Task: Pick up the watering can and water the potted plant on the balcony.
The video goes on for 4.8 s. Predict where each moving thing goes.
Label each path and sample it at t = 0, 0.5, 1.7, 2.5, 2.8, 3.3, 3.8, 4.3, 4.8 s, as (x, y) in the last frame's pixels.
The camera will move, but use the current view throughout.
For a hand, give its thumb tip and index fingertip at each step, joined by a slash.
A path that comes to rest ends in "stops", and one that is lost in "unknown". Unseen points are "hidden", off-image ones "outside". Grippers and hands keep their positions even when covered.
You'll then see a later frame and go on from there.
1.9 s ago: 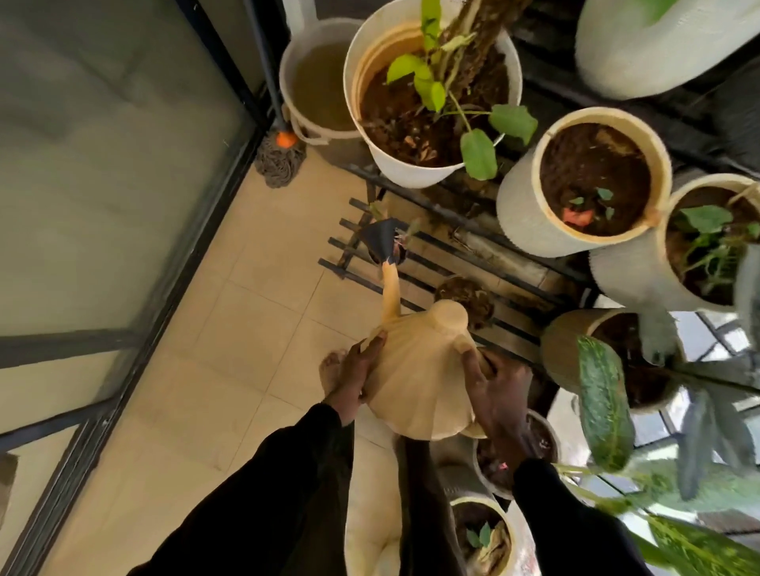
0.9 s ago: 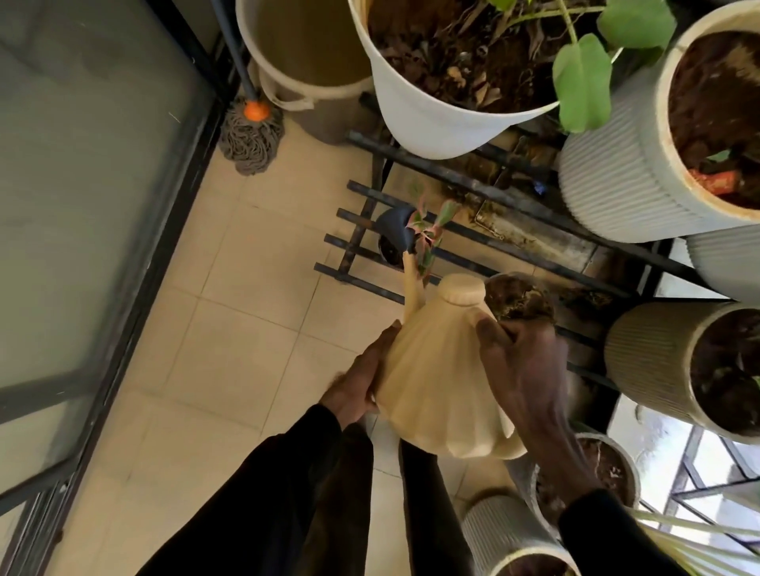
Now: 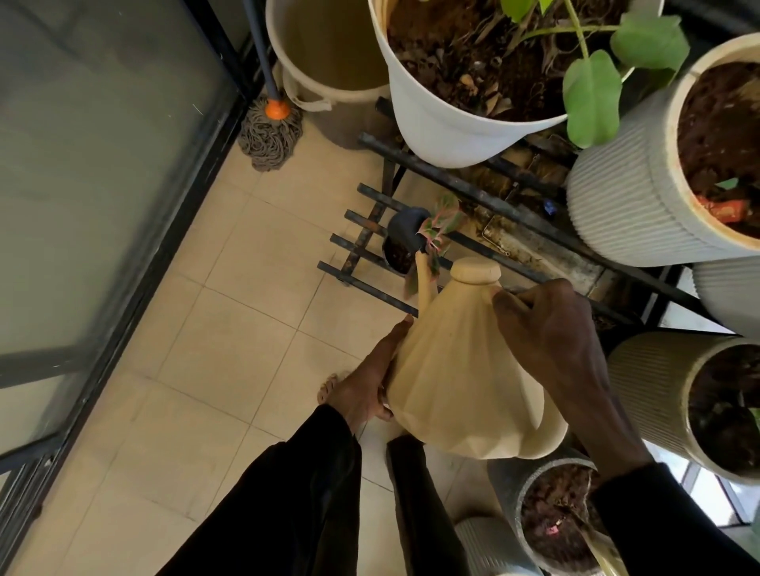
beige watering can: (461, 366) (468, 375) (451, 395) (547, 500) outside outside outside hidden hidden
left hand: (421, 317)/(409, 354) (425, 323)/(411, 356) (406, 340)/(385, 347) (483, 409)/(443, 381) (649, 447)/(503, 381) (673, 10)/(510, 185) outside/(492, 112) outside/(536, 66) outside/(562, 23)
right hand: (495, 290)/(509, 323) (504, 303)/(517, 337) (525, 372)/(521, 397) (724, 493)/(673, 494) unknown

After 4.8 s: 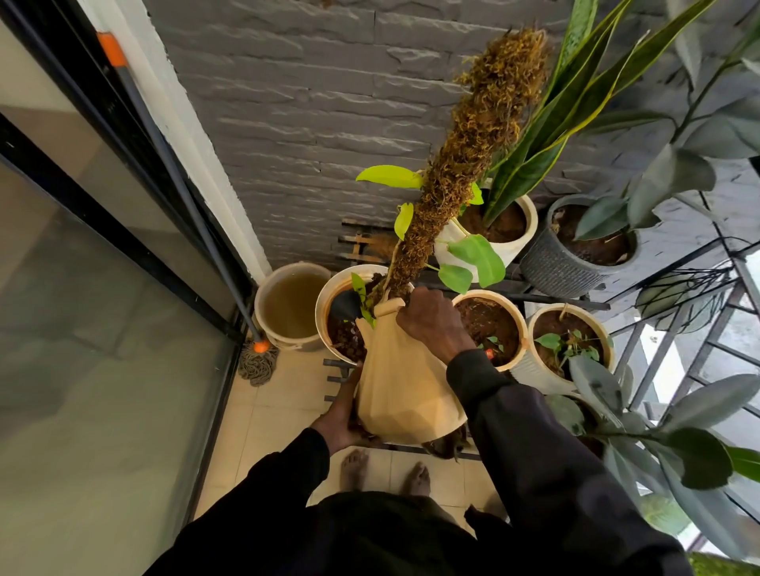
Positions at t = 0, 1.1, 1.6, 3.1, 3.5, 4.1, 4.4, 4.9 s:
beige watering can: (401, 378) (403, 382) (408, 381) (446, 383) (459, 392) (431, 401) (411, 401) (380, 409)
left hand: (365, 365)/(376, 389) (366, 367)/(379, 393) (372, 365)/(381, 393) (403, 366)/(411, 383) (410, 374)/(412, 384) (392, 382)/(388, 388) (370, 376)/(363, 383) (335, 366)/(343, 377)
right hand: (403, 307)/(411, 307) (407, 311)/(415, 307) (411, 309)/(419, 306) (471, 324)/(482, 337) (487, 343)/(505, 368) (466, 356)/(467, 372) (451, 353)/(455, 388) (438, 382)/(435, 418)

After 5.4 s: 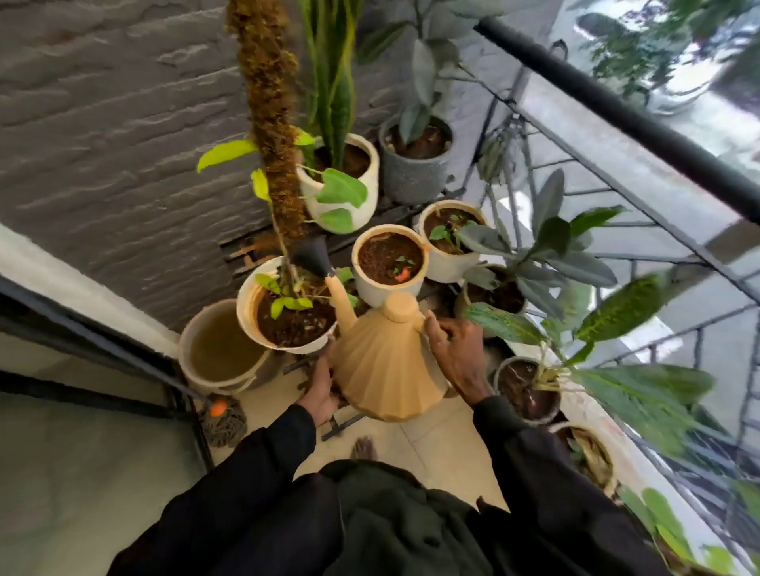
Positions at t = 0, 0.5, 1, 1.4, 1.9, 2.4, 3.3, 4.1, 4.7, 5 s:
beige watering can: (384, 359) (493, 448) outside outside outside outside outside outside outside outside
left hand: (334, 338)/(343, 353) (460, 406)/(460, 413) outside outside outside outside outside outside outside outside
right hand: (430, 311)/(443, 345) (586, 448)/(594, 498) outside outside outside unknown

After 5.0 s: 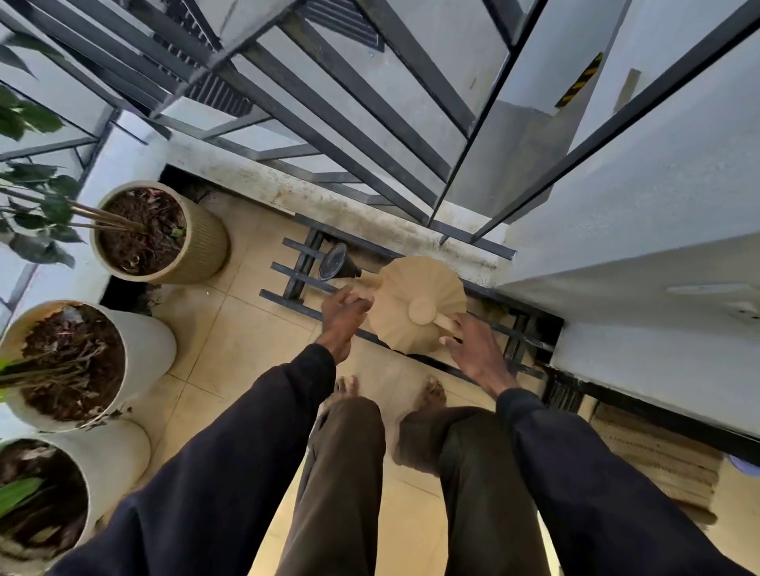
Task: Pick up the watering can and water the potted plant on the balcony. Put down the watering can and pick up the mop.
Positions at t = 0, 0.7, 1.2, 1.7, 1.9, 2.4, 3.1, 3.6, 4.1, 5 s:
beige watering can: (412, 304) (418, 325) (418, 325) (418, 325) (418, 325) (418, 325) hidden hidden hidden hidden
left hand: (373, 302)/(353, 291) (352, 360)/(359, 336) unknown
right hand: (442, 339)/(445, 322) (506, 419)/(492, 376) outside unknown

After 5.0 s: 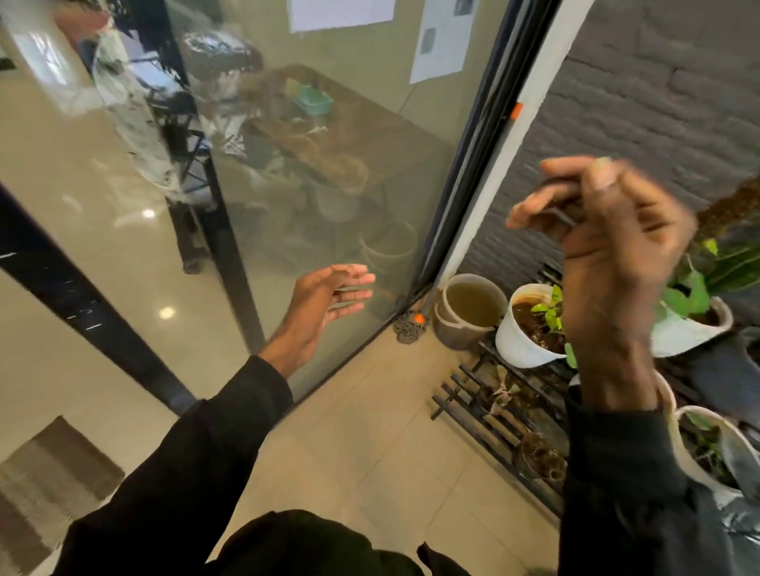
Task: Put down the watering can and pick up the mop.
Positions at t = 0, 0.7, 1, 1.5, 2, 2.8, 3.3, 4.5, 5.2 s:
grey and orange string mop: (461, 232) (461, 232) (461, 232) (461, 232) (461, 232) (460, 232) (449, 236) (237, 389) outside

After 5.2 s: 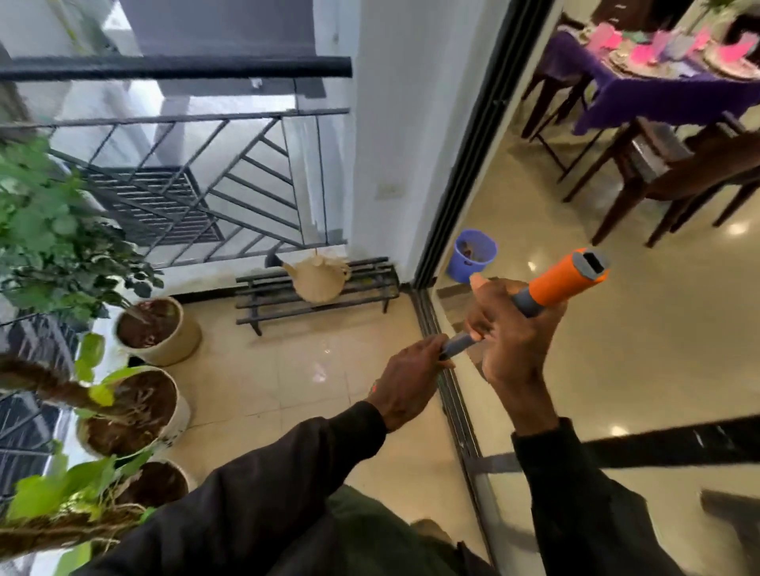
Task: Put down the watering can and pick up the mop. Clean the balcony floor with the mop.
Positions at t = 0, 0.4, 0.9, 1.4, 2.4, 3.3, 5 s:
grey and orange string mop: (457, 344) (408, 272) (382, 253) (374, 251) (353, 258) (346, 270) (318, 298)
left hand: (442, 361)/(450, 348) (397, 263)/(395, 257) (389, 232)/(386, 230) (367, 225)/(369, 219) (329, 235)/(327, 234) (320, 250)/(322, 243) (292, 270)/(294, 268)
right hand: (471, 281)/(494, 319) (403, 179)/(423, 196) (396, 138)/(413, 145) (372, 134)/(382, 143) (317, 146)/(325, 148) (306, 158)/(314, 161) (292, 190)/(301, 202)

